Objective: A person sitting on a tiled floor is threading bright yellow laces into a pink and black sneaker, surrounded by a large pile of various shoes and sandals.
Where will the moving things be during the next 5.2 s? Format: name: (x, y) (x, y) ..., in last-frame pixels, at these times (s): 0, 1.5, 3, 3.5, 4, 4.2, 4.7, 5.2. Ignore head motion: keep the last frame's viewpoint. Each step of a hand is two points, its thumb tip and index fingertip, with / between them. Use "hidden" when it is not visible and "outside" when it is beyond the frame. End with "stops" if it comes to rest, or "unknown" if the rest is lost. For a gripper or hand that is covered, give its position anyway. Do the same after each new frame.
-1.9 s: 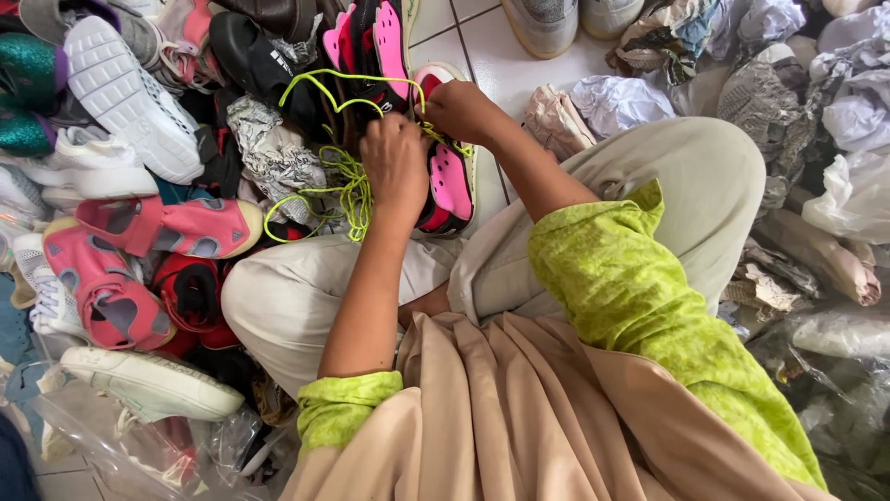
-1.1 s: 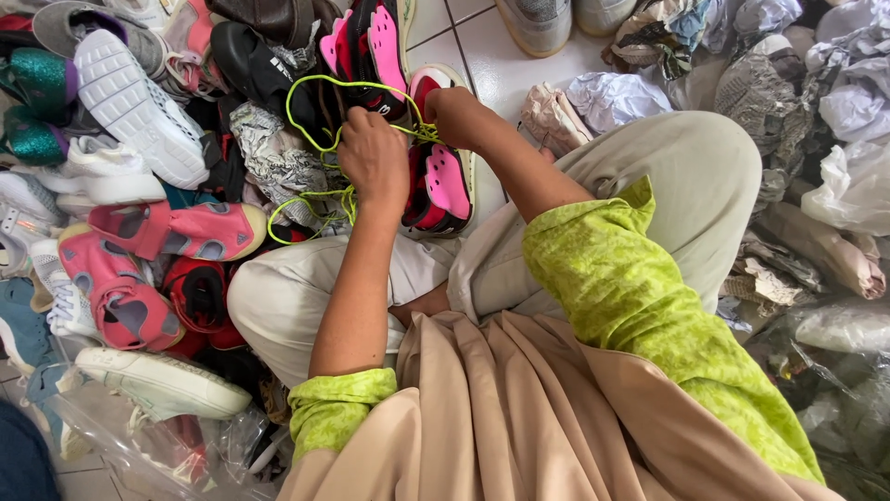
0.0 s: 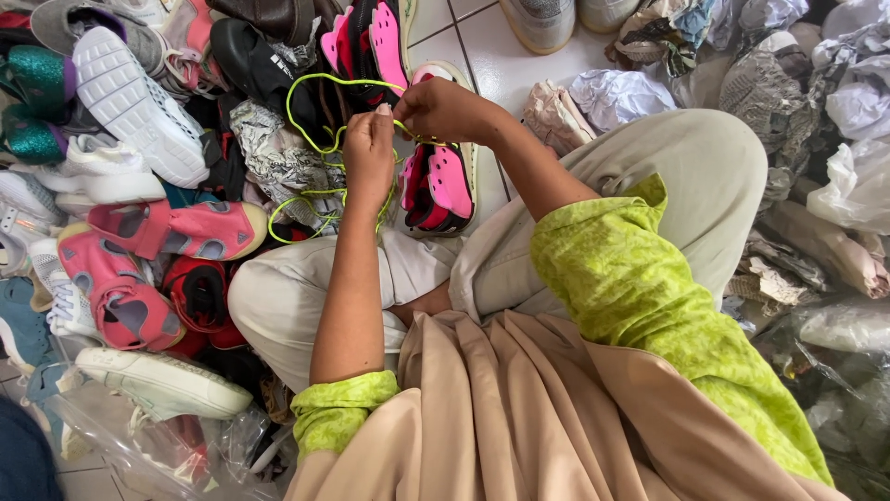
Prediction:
neon yellow shoelace: (389, 120) (386, 132) (387, 168) (395, 179) (396, 162) (411, 134) (411, 131) (420, 136)
left hand: (381, 109)/(394, 131) (319, 108)/(323, 90) (289, 134)/(305, 129) (323, 138)/(341, 137) (346, 131)/(363, 129) (387, 140)/(405, 139) (404, 158)/(422, 154) (426, 173)/(445, 171)
right hand: (416, 123)/(398, 132) (400, 177)/(382, 167) (466, 30)/(452, 19) (452, 31)/(440, 28) (437, 65)/(421, 50) (448, 61)/(428, 42) (458, 72)/(433, 43) (454, 64)/(428, 58)

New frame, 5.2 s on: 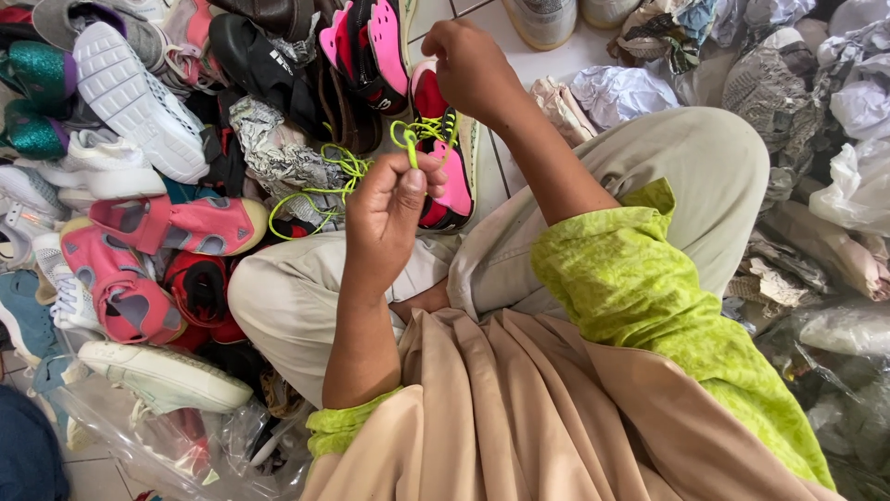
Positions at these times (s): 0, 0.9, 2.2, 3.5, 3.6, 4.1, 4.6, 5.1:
neon yellow shoelace: (412, 136) (452, 185) (398, 117) (366, 109) (365, 103) (340, 93) (276, 100) (394, 136)
left hand: (418, 174)/(438, 171) (508, 250)/(499, 262) (329, 104)/(338, 105) (349, 146)/(360, 150) (337, 150)/(350, 154) (305, 104)/(329, 93) (254, 109)/(269, 93) (373, 140)/(378, 143)
right hand: (452, 62)/(426, 56) (427, 166)/(434, 162) (510, 142)/(511, 141) (376, 75)/(375, 87) (401, 32)/(397, 39) (377, 106)/(373, 115) (380, 135)/(370, 133) (416, 124)/(412, 131)

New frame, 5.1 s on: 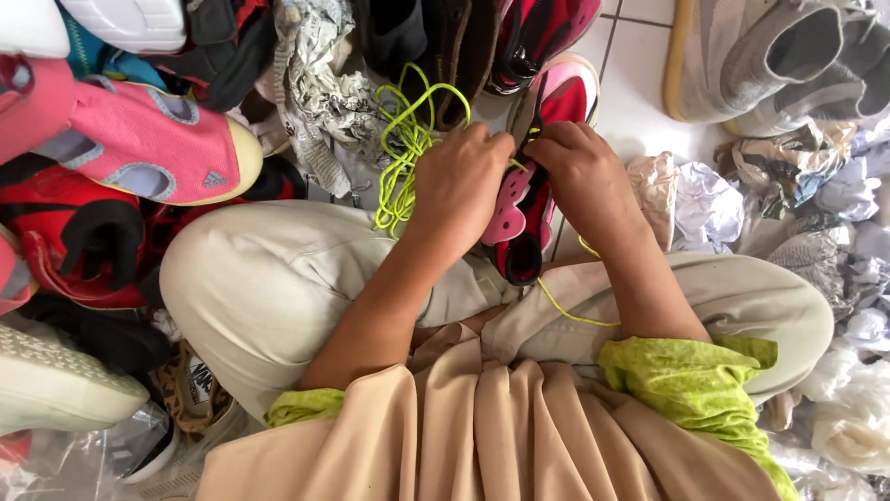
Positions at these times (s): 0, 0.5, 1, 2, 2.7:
neon yellow shoelace: (517, 156) (512, 154) (530, 139) (531, 142) (554, 156)
right hand: (544, 152)/(533, 154) (529, 145)/(528, 146) (527, 144)/(540, 138) (528, 164)/(525, 159) (577, 125)/(579, 127)

